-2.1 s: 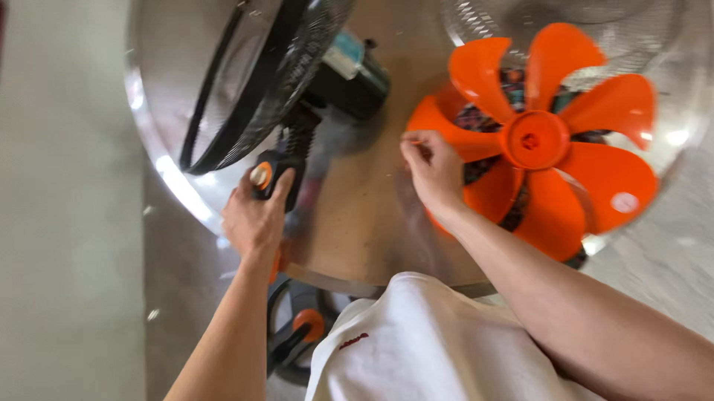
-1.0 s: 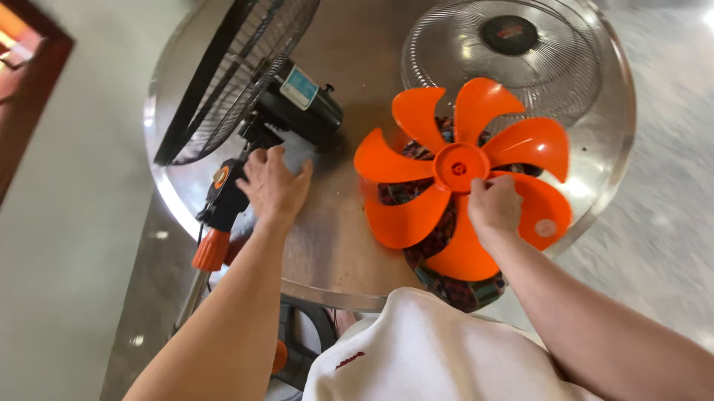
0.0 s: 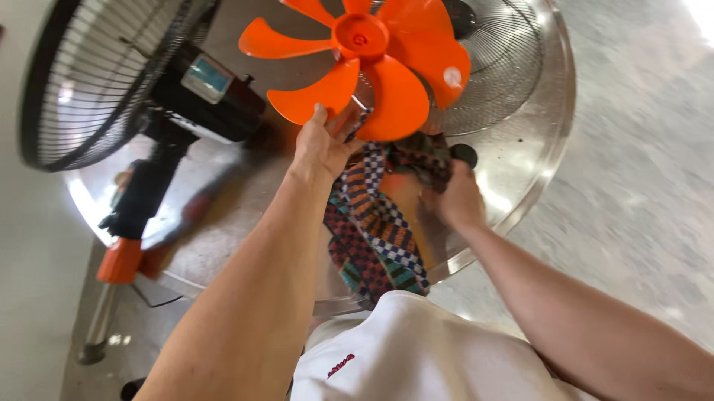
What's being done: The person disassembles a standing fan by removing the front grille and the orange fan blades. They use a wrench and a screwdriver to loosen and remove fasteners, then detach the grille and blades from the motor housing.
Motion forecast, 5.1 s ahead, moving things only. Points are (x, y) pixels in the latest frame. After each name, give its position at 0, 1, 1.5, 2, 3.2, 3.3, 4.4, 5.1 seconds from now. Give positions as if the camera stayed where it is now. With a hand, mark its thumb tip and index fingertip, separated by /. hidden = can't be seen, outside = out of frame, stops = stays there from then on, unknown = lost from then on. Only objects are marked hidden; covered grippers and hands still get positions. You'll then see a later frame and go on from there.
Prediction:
orange fan blade: (360, 39) (326, 45) stops
screwdriver: hidden (478, 198) (302, 176) (275, 186) (273, 194) (274, 193) (265, 168) (269, 175)
multicolored checkered cloth: (379, 212) (365, 202) (381, 168) stops
left hand: (317, 105)/(334, 105) (383, 131)/(386, 129) (228, 162)/(233, 160) (204, 175)/(212, 171) (213, 171)/(219, 162) (217, 167)/(226, 162) (219, 181)/(216, 178) (229, 186)/(195, 146)
right hand: (429, 188)/(453, 158) (455, 208)/(468, 228) (306, 184)/(317, 189) (275, 191)/(293, 200) (275, 193)/(286, 208) (276, 190)/(288, 209) (262, 180)/(280, 182) (271, 189)/(288, 194)

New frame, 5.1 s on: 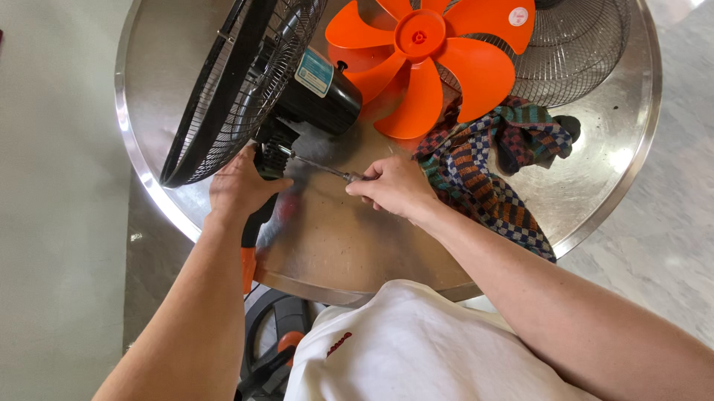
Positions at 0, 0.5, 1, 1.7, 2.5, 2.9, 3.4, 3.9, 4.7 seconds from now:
screwdriver: (348, 176) (348, 179) (346, 179) (329, 168) (334, 167) (326, 167) (338, 167) (337, 164) (343, 163)
left hand: (289, 186)/(250, 142) (288, 178)/(252, 146) (291, 177)/(258, 142) (293, 180)/(262, 132) (291, 181)/(259, 135) (292, 179)/(259, 135) (291, 177)/(264, 141) stops
right hand: (352, 191)/(366, 196) (351, 193)/(364, 197) (346, 190)/(361, 181) (335, 173)/(349, 172) (337, 170)/(350, 165) (326, 170)/(344, 164) (337, 179)/(353, 173) (324, 181)/(349, 155) (338, 177)/(354, 162)

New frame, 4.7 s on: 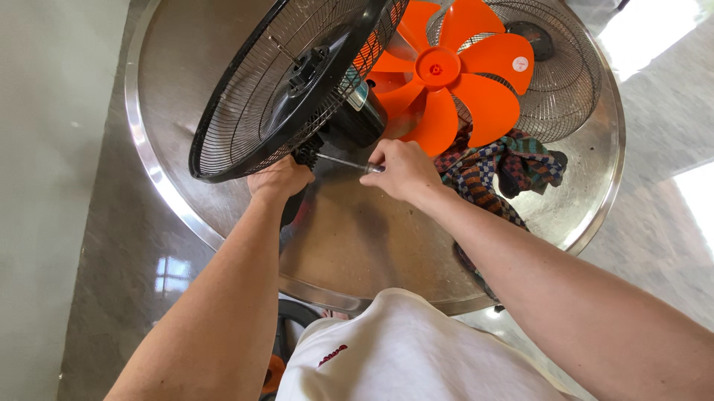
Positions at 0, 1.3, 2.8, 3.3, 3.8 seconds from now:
right hand: (363, 180)/(377, 170) (362, 184)/(374, 178) (356, 180)/(373, 182) (359, 183)/(378, 185) (360, 168)/(379, 177)

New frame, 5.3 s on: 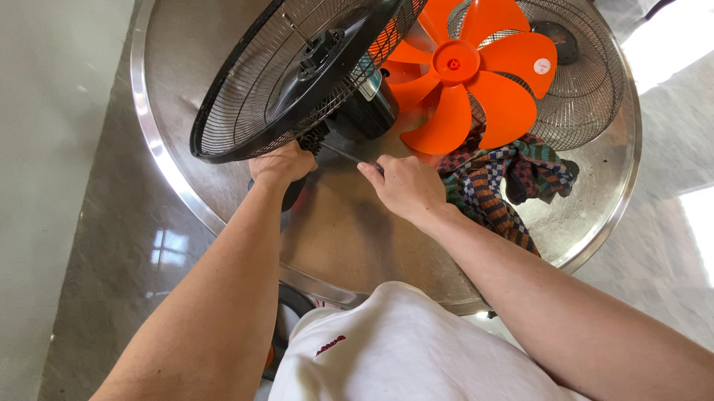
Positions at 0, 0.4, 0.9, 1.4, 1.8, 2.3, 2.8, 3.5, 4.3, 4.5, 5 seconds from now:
left hand: (316, 164)/(293, 135) (315, 165)/(293, 133) (314, 163)/(293, 133) (310, 161)/(293, 134) (315, 164)/(291, 128) (317, 165)/(293, 129) (319, 168)/(298, 132) (317, 167)/(297, 135) (315, 166)/(294, 130) (315, 165)/(294, 131) (311, 159)/(292, 121)
right hand: (362, 167)/(386, 178) (358, 164)/(375, 187) (356, 170)/(376, 187) (359, 168)/(379, 179) (359, 165)/(370, 185) (363, 175)/(384, 180) (367, 162)/(378, 164) (365, 157)/(371, 180) (363, 173)/(376, 187) (362, 165)/(381, 182) (366, 174)/(372, 195)

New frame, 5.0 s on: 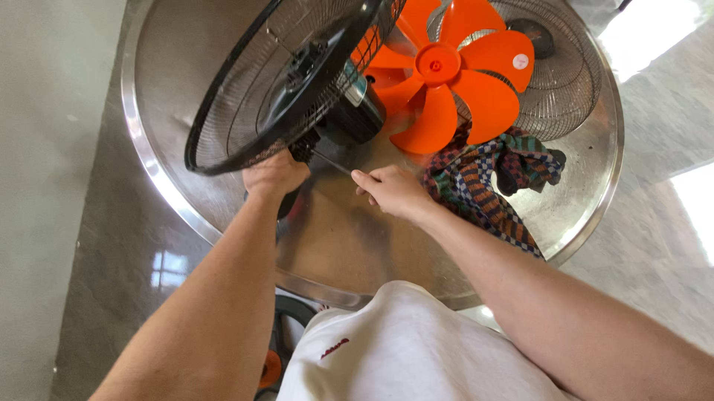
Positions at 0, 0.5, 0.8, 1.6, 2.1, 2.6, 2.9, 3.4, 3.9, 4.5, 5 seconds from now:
black fan head with rear grille and pole: (308, 94) (299, 84) (293, 88) (290, 81) (295, 88) (340, 87) (350, 86) (333, 102) (322, 105) (315, 112) (310, 85)
screwdriver: (355, 175) (387, 187) (389, 198) stops
left hand: (300, 165)/(279, 130) (301, 162)/(267, 148) (242, 150)/(185, 145) (226, 108)/(209, 114) (199, 169)/(201, 175) (286, 165)/(257, 164) (285, 167)/(283, 171) (324, 318)/(310, 328) (329, 304)/(315, 306) (337, 238)/(295, 231) (320, 226)/(297, 226)
right hand: (354, 175)/(362, 195) (392, 193)/(405, 175) (351, 93)/(350, 91) (267, 34)/(299, 76) (349, 46)/(362, 71) (477, 89)/(463, 96) (450, 110)/(448, 116) (413, 140)/(412, 144) (409, 140)/(398, 140) (414, 152)/(395, 154) (398, 196)/(394, 172)

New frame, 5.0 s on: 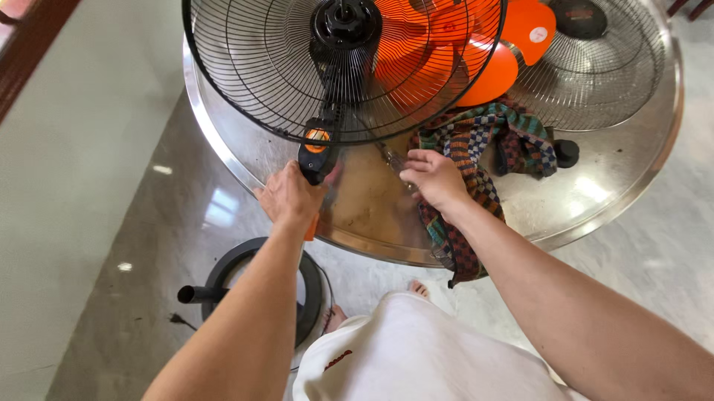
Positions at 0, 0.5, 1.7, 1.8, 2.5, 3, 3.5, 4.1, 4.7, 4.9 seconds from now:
black fan head with rear grille and pole: (344, 50) (348, 69) (334, 75) stops
left hand: (323, 183)/(304, 178) (334, 175)/(298, 150) (328, 162)/(306, 127) stops
right hand: (405, 173)/(411, 150) (399, 180)/(407, 169) (406, 163)/(405, 157) (405, 161)/(405, 154) (406, 155)/(403, 160) (407, 157)/(403, 160) (402, 149)/(403, 161) (403, 148)/(404, 164) (402, 149)/(402, 157) (396, 154)/(398, 155)

